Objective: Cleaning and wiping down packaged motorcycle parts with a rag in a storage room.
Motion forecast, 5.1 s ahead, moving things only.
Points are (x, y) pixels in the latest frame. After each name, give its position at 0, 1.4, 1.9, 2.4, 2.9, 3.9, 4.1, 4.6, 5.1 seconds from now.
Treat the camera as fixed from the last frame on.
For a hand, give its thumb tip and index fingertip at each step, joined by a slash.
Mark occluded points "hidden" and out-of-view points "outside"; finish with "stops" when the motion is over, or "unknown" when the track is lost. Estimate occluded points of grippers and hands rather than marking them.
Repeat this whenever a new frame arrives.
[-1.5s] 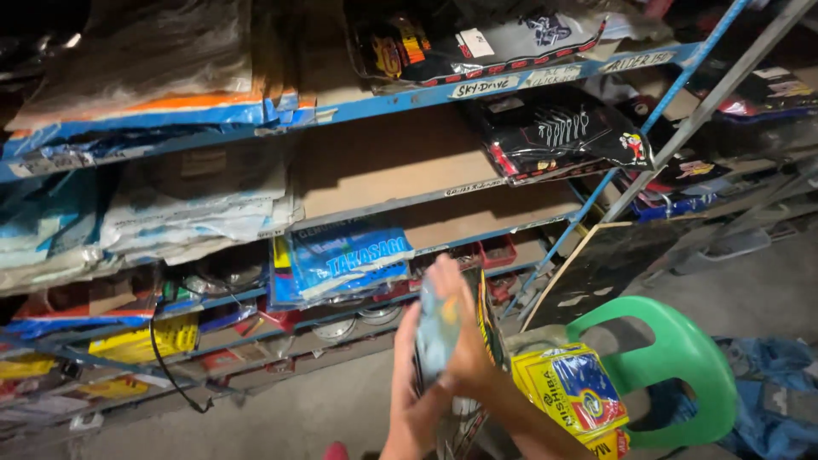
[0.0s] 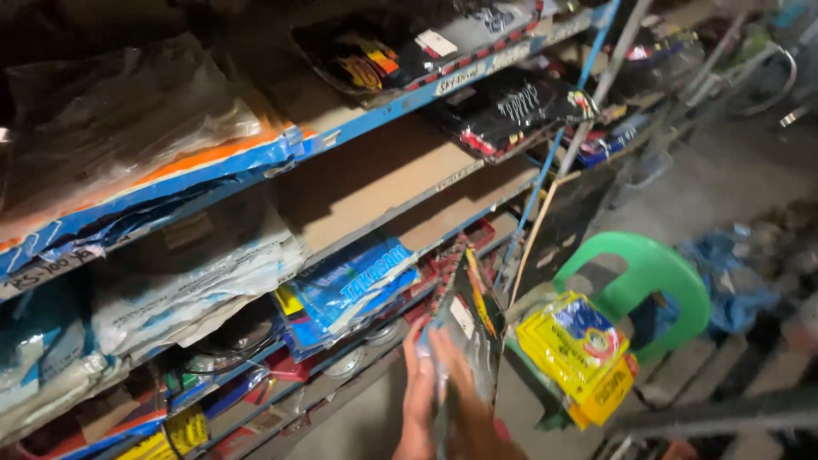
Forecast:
flat plastic cable package, black and red front, pale blue back: (463, 326) (433, 328) (415, 332) (489, 301) (625, 281) (575, 300) (485, 308) (496, 331) (600, 323)
small blue-grey rag: (435, 351) (413, 369) (405, 385) (470, 352) (596, 356) (549, 319) (464, 330) (473, 348) (572, 346)
left hand: (429, 361)/(431, 318) (419, 371)/(399, 327) (395, 379)/(383, 342) (471, 326)/(482, 280) (618, 307)/(620, 265) (528, 341)/(546, 303) (454, 326)/(480, 322) (446, 351)/(489, 318) (575, 344)/(584, 330)
right hand: (431, 382)/(429, 347) (420, 356)/(396, 347) (400, 397)/(398, 375) (451, 375)/(462, 355) (586, 378)/(594, 335) (542, 306)/(589, 284) (447, 335)/(473, 303) (461, 353)/(464, 341) (480, 387)/(523, 366)

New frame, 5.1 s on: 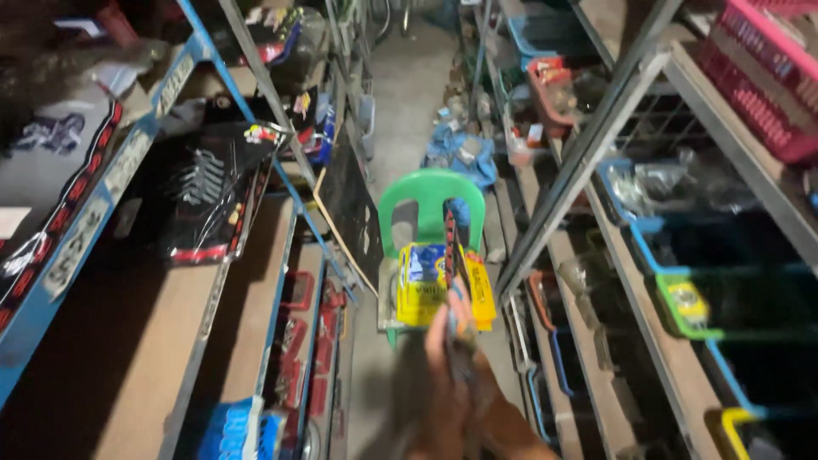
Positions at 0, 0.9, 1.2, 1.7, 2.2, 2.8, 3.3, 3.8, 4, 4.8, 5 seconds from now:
flat plastic cable package, black and red front, pale blue back: (455, 300) (470, 231) (455, 263) (444, 390) (449, 352) (463, 248) (463, 240) (408, 327) (394, 352) (450, 444) (444, 420)
small blue-grey rag: (458, 339) (463, 259) (448, 317) outside (439, 420) (461, 286) (456, 281) (411, 343) (407, 411) (450, 434) (442, 459)
left hand: (457, 331)/(451, 313) (463, 260)/(452, 224) (452, 324)/(441, 278) outside/(423, 384) (417, 399)/(430, 382) (461, 283)/(453, 239) (458, 260)/(450, 219) (397, 351)/(395, 303) (385, 372)/(387, 317) outside/(443, 383) (432, 440)/(437, 368)
right hand: (437, 459)/(446, 396) (467, 277)/(456, 238) (450, 342)/(445, 336) outside/(431, 412) (451, 455)/(446, 403) (461, 308)/(453, 266) (476, 313)/(461, 298) (416, 373)/(403, 338) (413, 424)/(401, 366) outside/(458, 385) outside/(462, 392)

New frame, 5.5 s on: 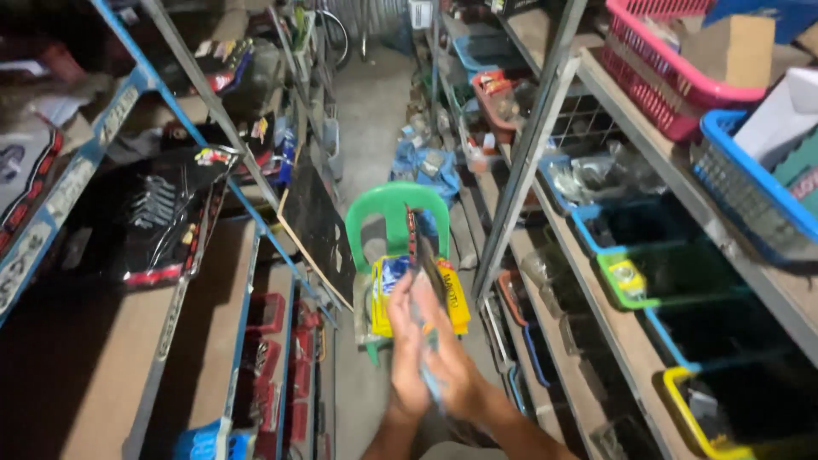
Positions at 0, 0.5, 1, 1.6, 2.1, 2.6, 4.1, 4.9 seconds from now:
flat plastic cable package, black and red front, pale blue back: (423, 287) (455, 259) (426, 243) (388, 205) (400, 244) (408, 265) (396, 221) (422, 206)
small blue-grey rag: (428, 351) (466, 283) (446, 252) (394, 230) (410, 245) (415, 295) hidden (444, 216)
left hand: (416, 332)/(413, 277) (459, 298)/(450, 248) (431, 283)/(428, 260) (370, 217)/(386, 200) (391, 237)/(393, 215) (407, 300)/(412, 281) (376, 233)/(386, 209) (418, 244)/(420, 221)
right hand: (451, 340)/(450, 291) (468, 271)/(463, 234) (431, 247)/(430, 213) (388, 231)/(395, 200) (396, 237)/(407, 208) (406, 274)/(392, 271) (403, 278)/(413, 242) (441, 234)/(433, 238)

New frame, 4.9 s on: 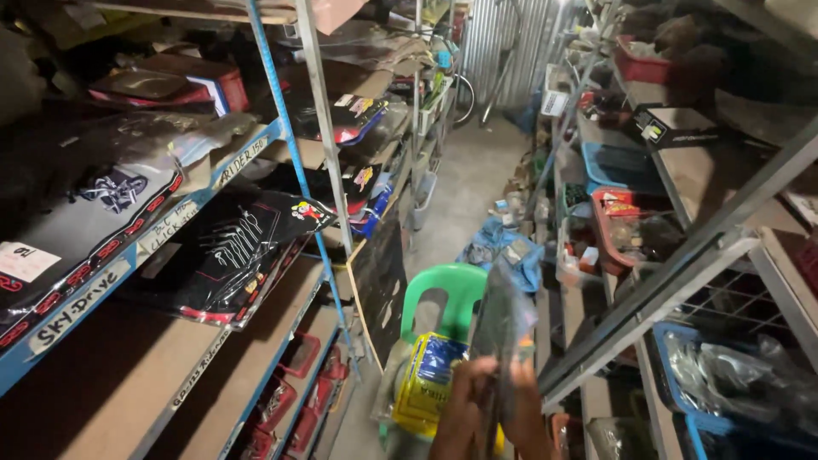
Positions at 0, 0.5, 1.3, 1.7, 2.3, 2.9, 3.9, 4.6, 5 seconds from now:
flat plastic cable package, black and red front, pale blue back: (501, 339) (481, 389) (505, 456) (531, 442) (514, 436) (462, 408) (490, 389) (459, 395) (458, 405)
small blue-grey rag: (521, 351) (517, 379) (503, 457) (519, 444) outside outside (493, 450) (453, 435) (481, 449)
left hand: (481, 404)/(493, 367) (455, 387)/(486, 378) (510, 456)/(507, 407) (517, 450)/(533, 415) outside/(497, 418) outside/(441, 406) (461, 454)/(478, 426) outside/(443, 397) outside/(446, 440)

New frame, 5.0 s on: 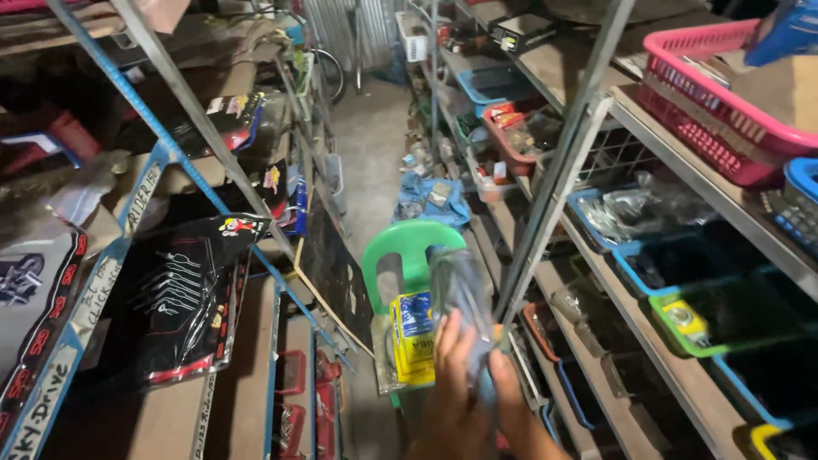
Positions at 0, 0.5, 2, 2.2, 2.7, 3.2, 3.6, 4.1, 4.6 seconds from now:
flat plastic cable package, black and red front, pale blue back: (464, 313) (479, 300) (396, 318) (395, 314) (436, 321) (462, 324) (453, 300) (470, 302) (471, 308)
small blue-grey rag: (492, 342) (568, 326) (406, 345) (401, 365) (445, 335) (467, 349) (474, 347) (507, 344) (502, 350)
left hand: (493, 378)/(473, 332) (437, 353)/(375, 339) (408, 380)/(410, 361) (384, 367)/(394, 341) (451, 371)/(437, 352) (463, 373)/(450, 337) (460, 352)/(441, 319) (485, 355)/(452, 316) (499, 372)/(460, 330)
right hand: (498, 359)/(476, 360) (539, 289)/(516, 280) (411, 348)/(396, 294) (406, 387)/(385, 343) (451, 356)/(427, 325) (478, 354)/(453, 321) (486, 362)/(453, 318) (535, 374)/(474, 330) (520, 371)/(477, 324)

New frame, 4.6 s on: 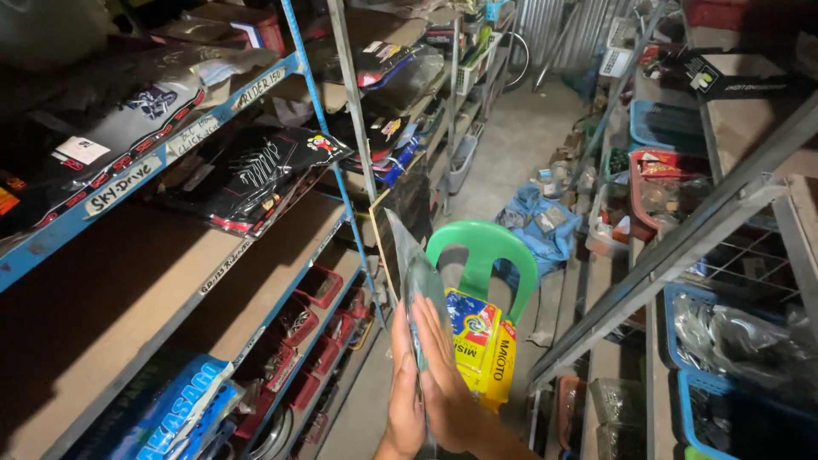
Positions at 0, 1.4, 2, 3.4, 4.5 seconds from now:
flat plastic cable package, black and red front, pale blue back: (419, 296) (408, 312) (400, 309) (424, 322) (391, 324)
small blue-grey rag: (418, 345) (411, 357) (415, 387) (426, 383) (395, 336)
left hand: (409, 362)/(406, 313) (415, 394)/(411, 318) (402, 380)/(388, 313) (413, 365)/(427, 338) (379, 391)/(387, 322)
right hand: (419, 371)/(414, 312) (421, 385)/(405, 320) (407, 390)/(395, 339) (424, 370)/(403, 333) (402, 357)/(391, 297)

